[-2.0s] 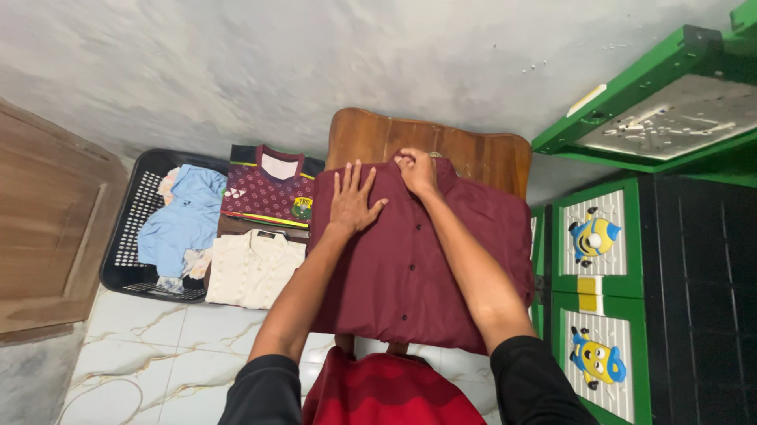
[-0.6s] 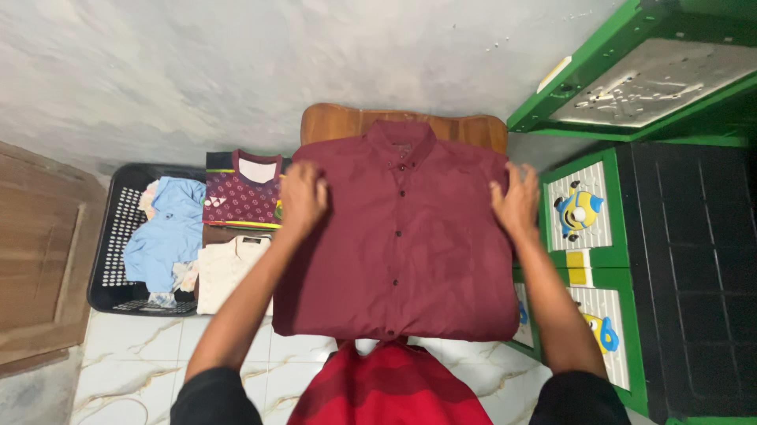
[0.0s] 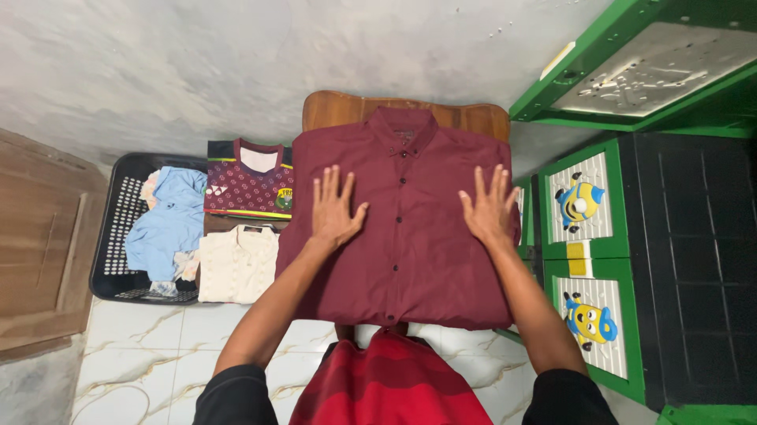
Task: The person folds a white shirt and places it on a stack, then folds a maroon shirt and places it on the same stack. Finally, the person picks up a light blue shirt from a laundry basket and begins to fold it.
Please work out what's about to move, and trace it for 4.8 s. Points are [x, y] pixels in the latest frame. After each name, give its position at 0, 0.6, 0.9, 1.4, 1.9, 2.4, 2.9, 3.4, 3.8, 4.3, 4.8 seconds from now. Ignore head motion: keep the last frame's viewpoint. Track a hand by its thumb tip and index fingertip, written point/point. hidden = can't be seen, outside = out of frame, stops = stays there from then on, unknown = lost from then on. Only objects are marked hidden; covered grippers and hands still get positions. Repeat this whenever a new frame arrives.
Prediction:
maroon button-up shirt: [399, 221] [399, 221] [399, 221] [399, 221] [399, 221] [396, 226] [408, 244] [422, 253] [418, 272] [390, 290] [378, 331]
left hand: [367, 206]/[349, 171] [413, 252]/[412, 218] [413, 253]/[406, 223] [405, 248]/[400, 217] [326, 242]/[308, 210] [285, 257]/[284, 255] [374, 326]/[372, 318] [363, 311]/[369, 307] [350, 245]/[340, 209] [310, 268]/[311, 268] [293, 376]/[299, 361]
right hand: [462, 195]/[479, 169] [394, 184]/[394, 157] [393, 193]/[397, 164] [401, 193]/[403, 165] [484, 227]/[504, 206] [502, 227]/[522, 220] [348, 208]/[368, 200] [359, 204]/[366, 203] [374, 265]/[373, 267] [510, 278]/[502, 279] [475, 275]/[474, 272]

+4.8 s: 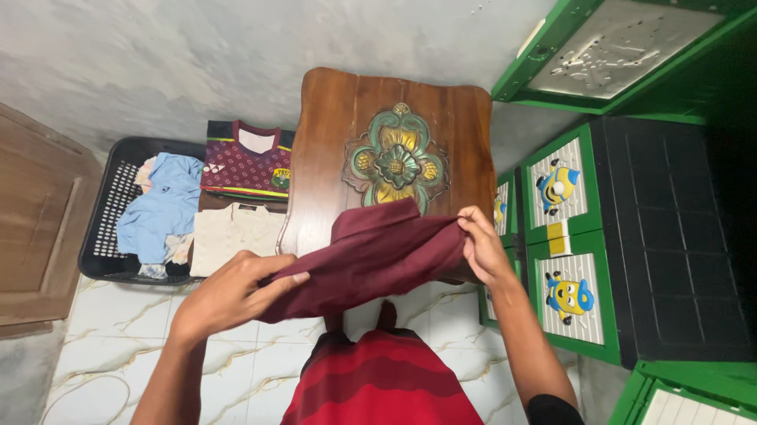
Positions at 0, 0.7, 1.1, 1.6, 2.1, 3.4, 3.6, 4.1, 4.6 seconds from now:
maroon button-up shirt: [373, 262] [400, 242] [405, 231] [394, 220] [399, 173] [390, 187] stops
left hand: [297, 279]/[302, 271] [295, 217]/[276, 220] [286, 213]/[277, 212] [275, 170]/[275, 173] [299, 81]/[296, 76] [377, 185]/[360, 150] [367, 188]/[352, 155] [350, 210]/[325, 178] [293, 284]/[285, 266]
right hand: [462, 221]/[461, 219] [536, 233]/[528, 228] [554, 226]/[542, 229] [519, 204]/[520, 210] [536, 104]/[536, 98] [445, 192]/[454, 172] [455, 203]/[468, 181] [462, 232]/[479, 209] [487, 288]/[490, 283]

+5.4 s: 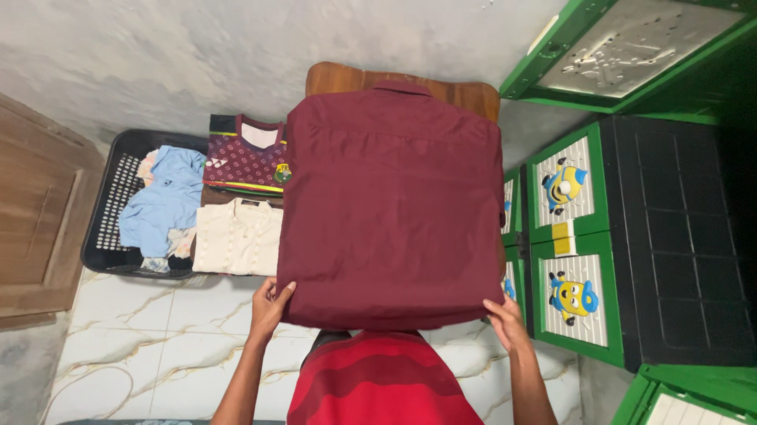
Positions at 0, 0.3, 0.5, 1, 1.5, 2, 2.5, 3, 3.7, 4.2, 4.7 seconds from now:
maroon button-up shirt: [394, 210] [391, 199] [387, 196] [394, 192] [390, 186] [377, 176] [384, 177] [387, 180] [402, 190] stops
left hand: [292, 285]/[290, 284] [292, 285]/[290, 283] [296, 289]/[293, 280] [271, 213]/[290, 224] [277, 176]/[286, 175] [247, 154]/[243, 147] [332, 167]/[321, 135] [310, 279]/[302, 265] [349, 294]/[343, 281] [343, 288]/[322, 273] [353, 313]/[348, 300]
right hand: [488, 302]/[486, 283] [511, 286]/[522, 283] [508, 257]/[520, 249] [361, 194]/[367, 166] [356, 189]/[363, 161] [356, 179]/[367, 153] [320, 106]/[328, 119] [350, 91]/[346, 104] [418, 113]/[426, 122] [411, 144]/[433, 132] [415, 152]/[441, 118]

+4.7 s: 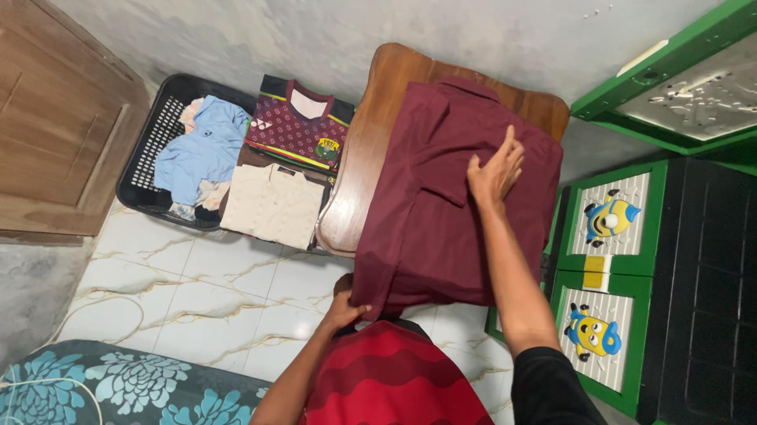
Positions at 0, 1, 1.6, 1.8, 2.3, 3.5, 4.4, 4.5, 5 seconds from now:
maroon button-up shirt: [454, 201] [460, 193] [463, 198] [464, 197] [463, 196] [468, 191] stops
left hand: [371, 306]/[367, 292] [345, 337]/[345, 324] [424, 241]/[422, 227] [459, 221]/[463, 195] [454, 204]/[457, 196] [425, 167]/[420, 167] [414, 179]/[389, 163] [411, 177]/[386, 158] [425, 207]/[422, 177]
right hand: [471, 160]/[509, 130] [398, 173]/[404, 148] [485, 148]/[501, 149] [488, 144]/[501, 150] [499, 154]/[497, 148] [474, 93]/[460, 95] [447, 114]/[458, 111] [449, 108]/[463, 108] [405, 137]/[404, 110]

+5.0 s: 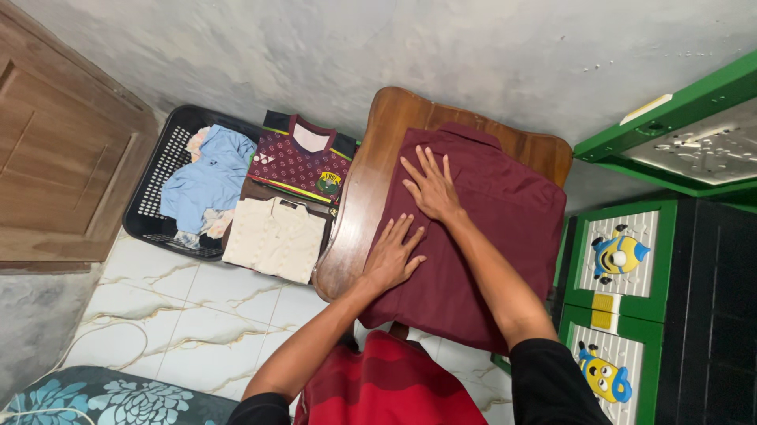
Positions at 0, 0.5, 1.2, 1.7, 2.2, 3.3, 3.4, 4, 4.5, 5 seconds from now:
maroon button-up shirt: [466, 234] [466, 234] [466, 234] [466, 234] [466, 234] [483, 249] [482, 249] [468, 241] [474, 252] [469, 251]
left hand: [424, 258]/[421, 227] [414, 251]/[407, 222] [414, 263]/[410, 228] [420, 262]/[419, 229] [428, 267]/[425, 235] [527, 218]/[530, 225] [516, 209]/[524, 218] [519, 207]/[516, 193] [536, 192]/[533, 176] [489, 187]/[492, 173]
right hand: [405, 184]/[403, 158] [415, 179]/[419, 157] [405, 196]/[413, 166] [410, 198]/[422, 170] [471, 212]/[481, 190] [568, 257]/[575, 242] [527, 268]/[522, 250] [542, 360]/[561, 330] [526, 383]/[535, 387] [468, 376]/[479, 371]

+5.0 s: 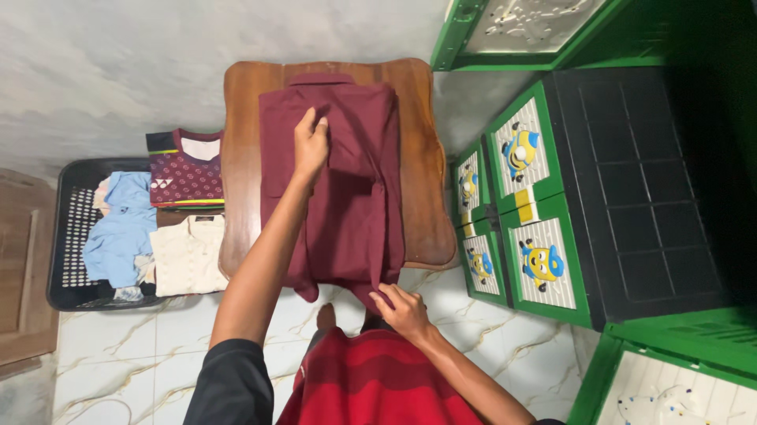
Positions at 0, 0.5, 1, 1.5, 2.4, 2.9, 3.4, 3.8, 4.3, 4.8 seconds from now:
maroon button-up shirt: [334, 184] [324, 183] [330, 182] [324, 186] [320, 176] [319, 185] [321, 181] stops
left hand: [324, 118]/[325, 104] [294, 147]/[287, 131] [291, 152]/[275, 131] [385, 188]/[381, 155] [352, 213]/[350, 195] [302, 175]/[287, 160] [298, 165]/[277, 153] [297, 162]/[268, 152] [297, 154]/[274, 151] [294, 132]/[277, 122]
right hand: [373, 296]/[381, 288] [356, 317]/[355, 303] [381, 278]/[385, 271] [371, 292]/[376, 291] [390, 294]/[398, 288] [341, 301]/[342, 278] [345, 282]/[360, 277] [335, 291]/[332, 271] [329, 269]/[335, 241] [334, 238]/[341, 217]

